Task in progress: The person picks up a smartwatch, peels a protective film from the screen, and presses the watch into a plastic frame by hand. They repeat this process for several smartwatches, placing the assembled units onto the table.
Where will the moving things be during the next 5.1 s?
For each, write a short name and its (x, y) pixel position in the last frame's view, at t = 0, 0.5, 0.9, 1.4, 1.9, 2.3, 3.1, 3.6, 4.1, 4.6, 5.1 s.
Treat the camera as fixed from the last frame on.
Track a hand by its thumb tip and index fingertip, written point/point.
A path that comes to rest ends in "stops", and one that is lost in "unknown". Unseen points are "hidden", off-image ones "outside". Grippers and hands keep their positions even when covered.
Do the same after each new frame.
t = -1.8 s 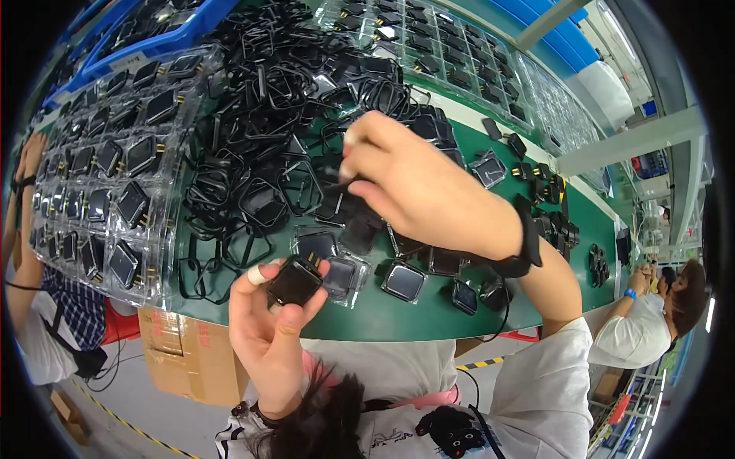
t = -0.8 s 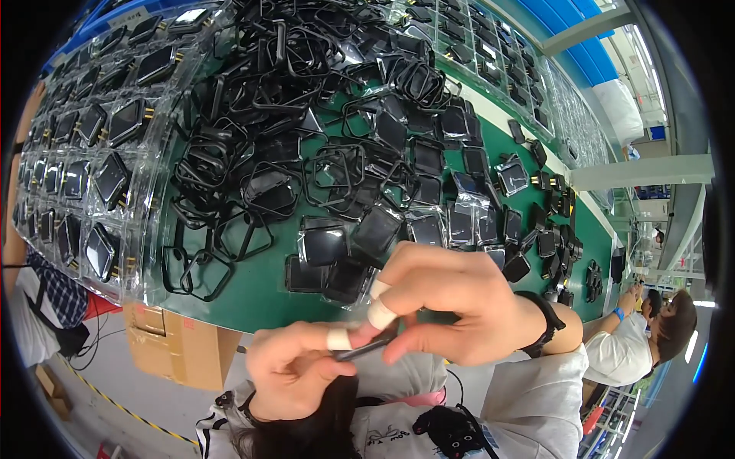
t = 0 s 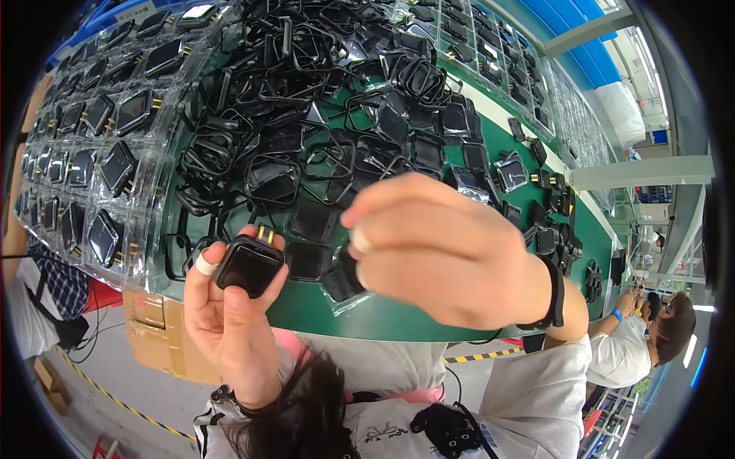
black smartwatch body: (249, 265) (385, 280) (431, 289) (445, 280) (449, 289) (441, 288) (437, 270) (459, 277) (470, 294) (474, 332) (494, 322)
black plastic watch frame: (249, 266) (384, 281) (431, 290) (445, 280) (449, 289) (441, 288) (437, 270) (459, 277) (470, 294) (474, 333) (494, 323)
dark glass screen cover: (348, 271) (443, 327) (464, 319) (448, 326) (445, 324) (444, 326) (508, 290) (524, 281) (472, 295) (474, 336) (494, 325)
left hand: (231, 291)/(214, 236) (330, 304)/(316, 246) (374, 318)/(356, 254) (395, 313)/(375, 238) (413, 326)/(388, 242) (406, 320)/(392, 247) (383, 288)/(368, 226) (404, 296)/(394, 235) (428, 320)/(413, 252) (420, 321)/(428, 310) (448, 325)/(451, 316)
right hand: (384, 274)/(371, 264) (460, 321)/(474, 356) (468, 322)/(482, 351) (448, 336)/(464, 355) (449, 333)/(457, 353) (442, 358)/(440, 350) (487, 303)/(505, 274) (485, 282)/(500, 250) (438, 295)/(450, 269) (452, 341)/(471, 315) (456, 333)/(475, 309)

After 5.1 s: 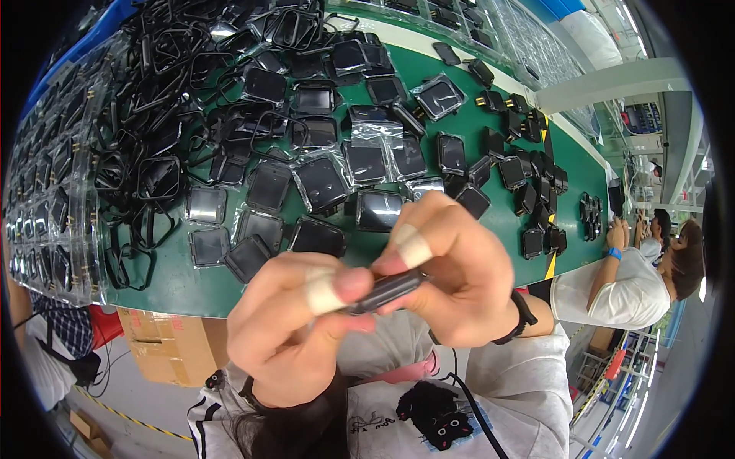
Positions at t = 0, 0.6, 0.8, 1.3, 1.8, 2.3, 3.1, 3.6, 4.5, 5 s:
black smartwatch body: (385, 291) (450, 258) (487, 227) hidden hidden hidden (499, 219) stops
black plastic watch frame: (385, 293) (450, 258) (487, 227) hidden hidden hidden (499, 219) stops
dark glass screen cover: (386, 296) (450, 258) (487, 227) hidden hidden hidden (499, 219) stops
black smartwatch body: hidden hidden hidden (439, 198) (223, 234) (251, 278) (184, 330) (245, 317) (351, 284) (362, 319)
black plastic watch frame: hidden hidden hidden hidden (241, 196) (251, 278) (184, 333) (245, 319) (351, 284) (362, 322)
dark glass screen cover: hidden hidden hidden hidden hidden hidden (257, 374) (326, 360) (356, 286) (363, 325)
left hand: (360, 297)/(348, 286) (442, 291)/(446, 279) (454, 281)/(473, 266) (410, 265)/(411, 205) (222, 274)/(214, 200) (264, 300)/(241, 231) (229, 406)/(152, 296) (266, 380)/(197, 268) (366, 320)/(339, 237) (351, 314)/(340, 293)
right hand: (379, 305)/(389, 272) (474, 266)/(483, 249) (505, 229)/(514, 207) (474, 229)/(475, 175) (266, 178)/(234, 157) (276, 264)/(245, 220) (311, 361)/(249, 375) (362, 350)/(345, 380) (365, 296)/(367, 252) (369, 331)/(379, 290)

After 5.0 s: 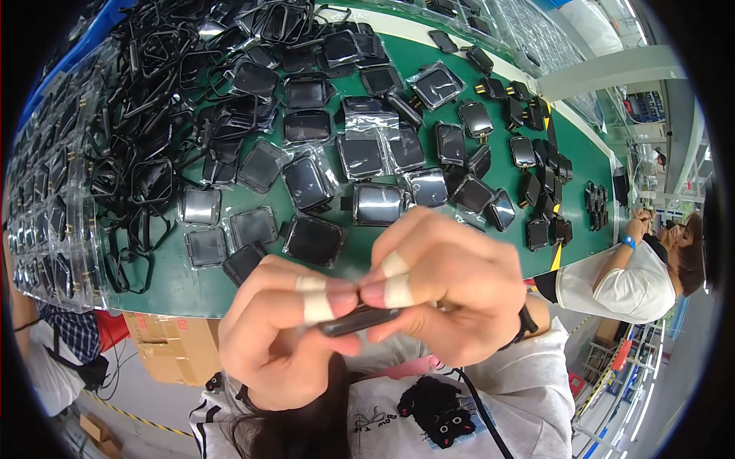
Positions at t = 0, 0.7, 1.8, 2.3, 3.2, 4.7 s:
black smartwatch body: (359, 318) (433, 299) (510, 191) (489, 213) (234, 242) (298, 237)
black plastic watch frame: (359, 320) (433, 299) (510, 191) (489, 213) (234, 242) (298, 237)
dark glass screen cover: (361, 324) (433, 301) (510, 191) (489, 213) (234, 242) (298, 237)
left hand: (350, 311)/(337, 291) (405, 307)/(399, 288) (382, 269)/(372, 229) (384, 267)/(381, 209) (242, 272)/(220, 208) (298, 275)/(262, 201)
right hand: (368, 329)/(376, 288) (428, 309)/(439, 279) (529, 208)/(531, 176) (486, 217)/(487, 187) (279, 241)/(242, 233) (332, 280)/(327, 220)

